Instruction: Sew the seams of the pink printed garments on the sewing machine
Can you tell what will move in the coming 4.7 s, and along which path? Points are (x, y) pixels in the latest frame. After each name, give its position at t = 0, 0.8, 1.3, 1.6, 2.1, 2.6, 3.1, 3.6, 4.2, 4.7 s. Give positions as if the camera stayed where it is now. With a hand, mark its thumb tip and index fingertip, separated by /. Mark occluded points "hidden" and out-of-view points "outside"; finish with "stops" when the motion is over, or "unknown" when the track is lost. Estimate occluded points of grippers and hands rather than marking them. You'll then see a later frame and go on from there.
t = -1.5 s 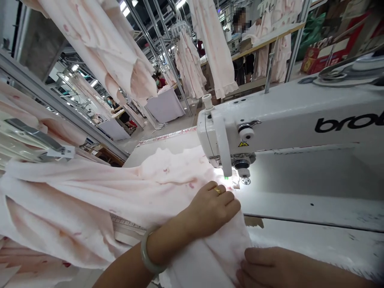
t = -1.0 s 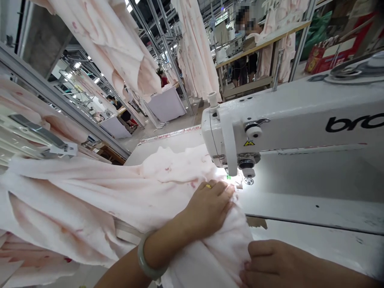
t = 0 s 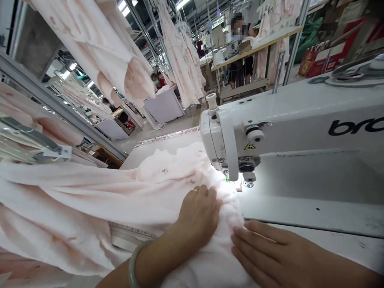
large pink printed garment: (168, 190) (168, 192) (169, 191) (169, 190) (169, 185) (167, 181) (161, 180) (162, 180) stops
left hand: (215, 198)/(213, 194) (237, 211)/(232, 215) (230, 203)/(236, 194) (225, 210)/(232, 198) (221, 202)/(231, 198) (229, 200)/(225, 197) (213, 189)/(208, 199) (230, 190)/(219, 199) (225, 203)/(228, 203) (228, 204)/(230, 201)
right hand: (261, 269)/(232, 255) (252, 258)/(235, 256) (252, 240)/(231, 244) (245, 226)/(229, 231) (237, 206)/(230, 218) (238, 196)/(226, 197) (234, 197)/(230, 201) (242, 206)/(231, 209) (242, 206)/(241, 213) (241, 202)/(232, 202)

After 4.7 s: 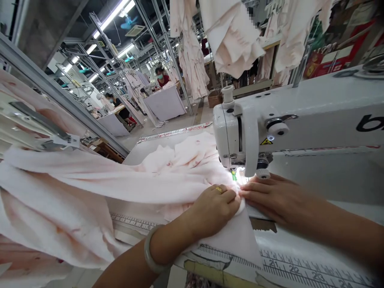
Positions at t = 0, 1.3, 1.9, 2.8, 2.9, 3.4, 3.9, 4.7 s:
large pink printed garment: (169, 178) (166, 173) (170, 174) (169, 175) (170, 174) (170, 172) (169, 172) (171, 165)
left hand: (234, 202)/(236, 199) (220, 190)/(222, 193) (233, 199)/(233, 199) (237, 201)/(233, 205) (237, 203)/(233, 207) (230, 193)/(234, 192) (233, 196)/(233, 199) (225, 189)/(232, 184)
right hand: (249, 200)/(239, 200) (252, 219)/(241, 222) (250, 221)/(237, 224) (247, 219)/(248, 226) (248, 218)/(249, 227) (246, 206)/(245, 210) (249, 205)/(244, 209) (248, 199)/(238, 189)

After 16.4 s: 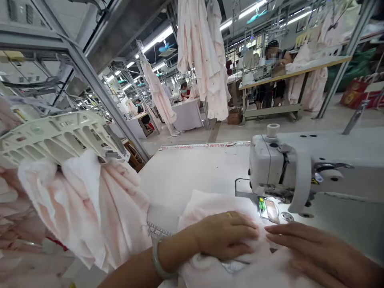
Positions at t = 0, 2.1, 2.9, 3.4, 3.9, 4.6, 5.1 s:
curved pink ruffled garment piece: (222, 248) (228, 243) (220, 197) (216, 192) (205, 215) (213, 237) (222, 248)
left hand: (252, 251)/(262, 242) (251, 214)/(263, 218) (242, 207)/(264, 209) (245, 205)/(258, 206) (218, 180)/(223, 175) (264, 240)/(255, 225) (250, 219)/(257, 216)
right hand: (291, 258)/(266, 239) (286, 242)/(265, 216) (275, 247)/(268, 222) (270, 244)/(280, 248) (285, 228)/(264, 215) unknown

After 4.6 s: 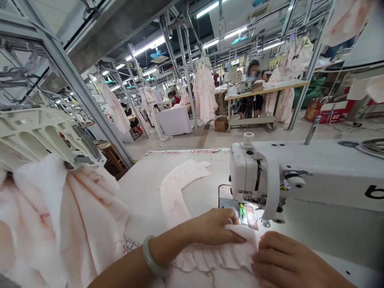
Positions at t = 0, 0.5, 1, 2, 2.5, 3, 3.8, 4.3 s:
curved pink ruffled garment piece: (195, 248) (203, 260) (201, 257) (207, 251) (208, 250) (208, 241) stops
left hand: (244, 247)/(235, 232) (231, 225)/(237, 222) (238, 235)/(246, 233) (235, 224)/(239, 225) (235, 225)/(241, 223) (232, 222)/(240, 221) (228, 223)/(239, 212) (228, 220)/(239, 210)

